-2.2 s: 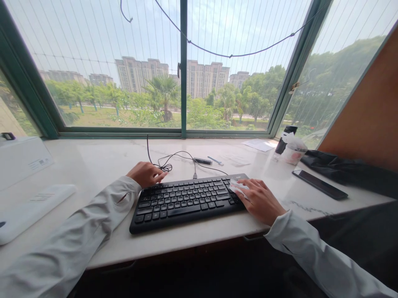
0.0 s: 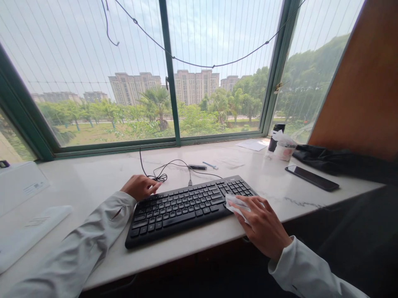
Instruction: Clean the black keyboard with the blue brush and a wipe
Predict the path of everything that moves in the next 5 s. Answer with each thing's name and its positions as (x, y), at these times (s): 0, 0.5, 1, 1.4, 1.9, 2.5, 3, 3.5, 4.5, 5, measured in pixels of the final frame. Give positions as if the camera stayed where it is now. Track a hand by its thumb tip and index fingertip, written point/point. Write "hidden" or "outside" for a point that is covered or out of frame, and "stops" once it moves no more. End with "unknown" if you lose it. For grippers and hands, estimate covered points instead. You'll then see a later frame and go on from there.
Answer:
white wipe: (234, 204) (244, 203) (225, 217) (239, 214) (279, 208) (262, 200) (256, 193) (236, 177) (238, 194) (234, 195)
right hand: (237, 212)/(228, 203) (245, 212)/(237, 201) (218, 229)/(211, 214) (237, 227)/(226, 212) (269, 208)/(262, 199) (261, 201)/(255, 194) (258, 195)/(250, 192) (238, 179)/(234, 178) (237, 200)/(230, 201) (237, 198)/(229, 201)

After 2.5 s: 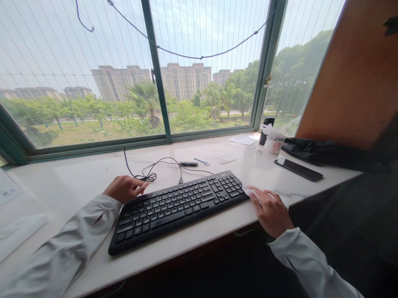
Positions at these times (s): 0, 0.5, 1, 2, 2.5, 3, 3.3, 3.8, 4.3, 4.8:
white wipe: (252, 194) (246, 187) (227, 172) (228, 189) (224, 191) (229, 190) (233, 199) (238, 203) (219, 205) (237, 198)
right hand: (250, 195)/(245, 189) (248, 189)/(240, 187) (229, 175)/(225, 174) (227, 196)/(221, 197) (227, 193)/(220, 197) (230, 189)/(224, 193) (236, 207)/(226, 201) (243, 214)/(230, 202) (227, 216)/(214, 206) (244, 206)/(233, 199)

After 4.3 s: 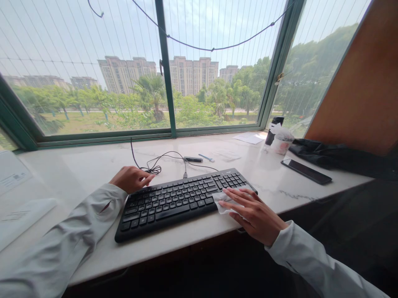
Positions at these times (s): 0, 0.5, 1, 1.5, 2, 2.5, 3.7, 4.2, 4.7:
white wipe: (224, 201) (243, 195) (243, 194) (222, 189) (229, 189) (232, 189) (229, 194) (239, 205) (237, 209)
right hand: (232, 213)/(220, 203) (250, 205)/(238, 197) (250, 194)/(244, 195) (223, 187)/(223, 189) (225, 189)/(225, 190) (227, 187)/(227, 188) (223, 192)/(220, 192) (217, 182)/(216, 184) (216, 187)/(216, 191)

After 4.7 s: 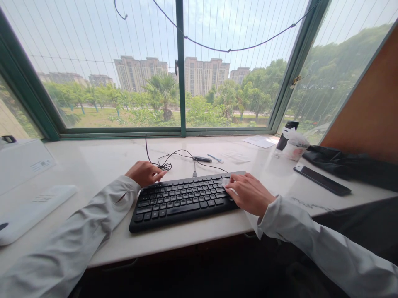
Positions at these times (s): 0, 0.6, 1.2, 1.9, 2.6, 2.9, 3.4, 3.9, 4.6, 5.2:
white wipe: (248, 212) (233, 203) (235, 211) (252, 221) (241, 194) (252, 191) (246, 185) (241, 182) (249, 176) (210, 183)
left hand: (166, 173)/(158, 181) (166, 173)/(158, 181) (166, 173)/(158, 181) (166, 173)/(157, 181) (166, 173)/(157, 181) (166, 173)/(157, 181) (166, 173)/(158, 180) (165, 173)/(157, 181) (164, 171)/(155, 179) (151, 162)/(144, 169)
right hand: (226, 188)/(225, 192) (221, 178)/(220, 181) (223, 187)/(223, 190) (234, 198)/(231, 199) (224, 179)/(223, 181) (236, 176)/(236, 178) (227, 173)/(226, 173) (220, 174)/(219, 173) (233, 173)/(232, 172) (189, 181)/(188, 178)

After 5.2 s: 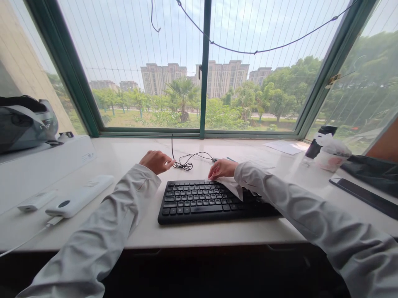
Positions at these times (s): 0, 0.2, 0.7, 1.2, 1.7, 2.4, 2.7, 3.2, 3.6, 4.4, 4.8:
white wipe: (231, 186) (215, 187) (187, 189) (229, 188) (268, 186) (240, 183) (242, 185) (240, 181) (234, 181) (191, 185) (190, 188)
left hand: (176, 161)/(168, 167) (172, 159)/(165, 165) (166, 157)/(159, 163) (167, 159)/(161, 164) (168, 160)/(161, 164) (169, 160)/(162, 167) stops
right hand: (210, 182)/(209, 179) (193, 183)/(193, 179) (168, 185)/(168, 180) (207, 182)/(208, 179) (245, 179)/(246, 178) (239, 180)/(238, 179) (240, 187)/(238, 186) (241, 182)/(241, 185) (233, 183)/(233, 186) (190, 185)/(191, 187) (172, 185)/(174, 186)

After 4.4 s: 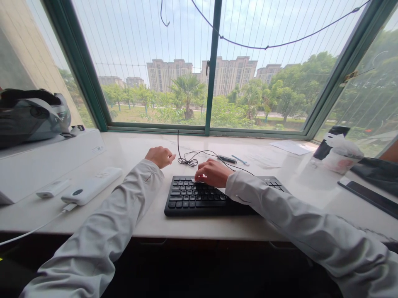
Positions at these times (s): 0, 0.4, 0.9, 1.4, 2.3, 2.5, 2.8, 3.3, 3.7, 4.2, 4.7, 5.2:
white wipe: (197, 180) (195, 183) (193, 187) (191, 191) (187, 200) (185, 197) (187, 202) (188, 198) (185, 198) (190, 203) (194, 192) (193, 195)
right hand: (196, 180)/(196, 182) (178, 179)/(179, 181) (175, 176)/(174, 179) (177, 172)/(175, 173) (175, 178)/(176, 179) (176, 176)/(177, 177) (177, 180)/(176, 181) (173, 180)/(170, 180) (173, 178)/(173, 178) (171, 188)/(171, 190) (167, 209)/(173, 213) (168, 215)/(170, 214)

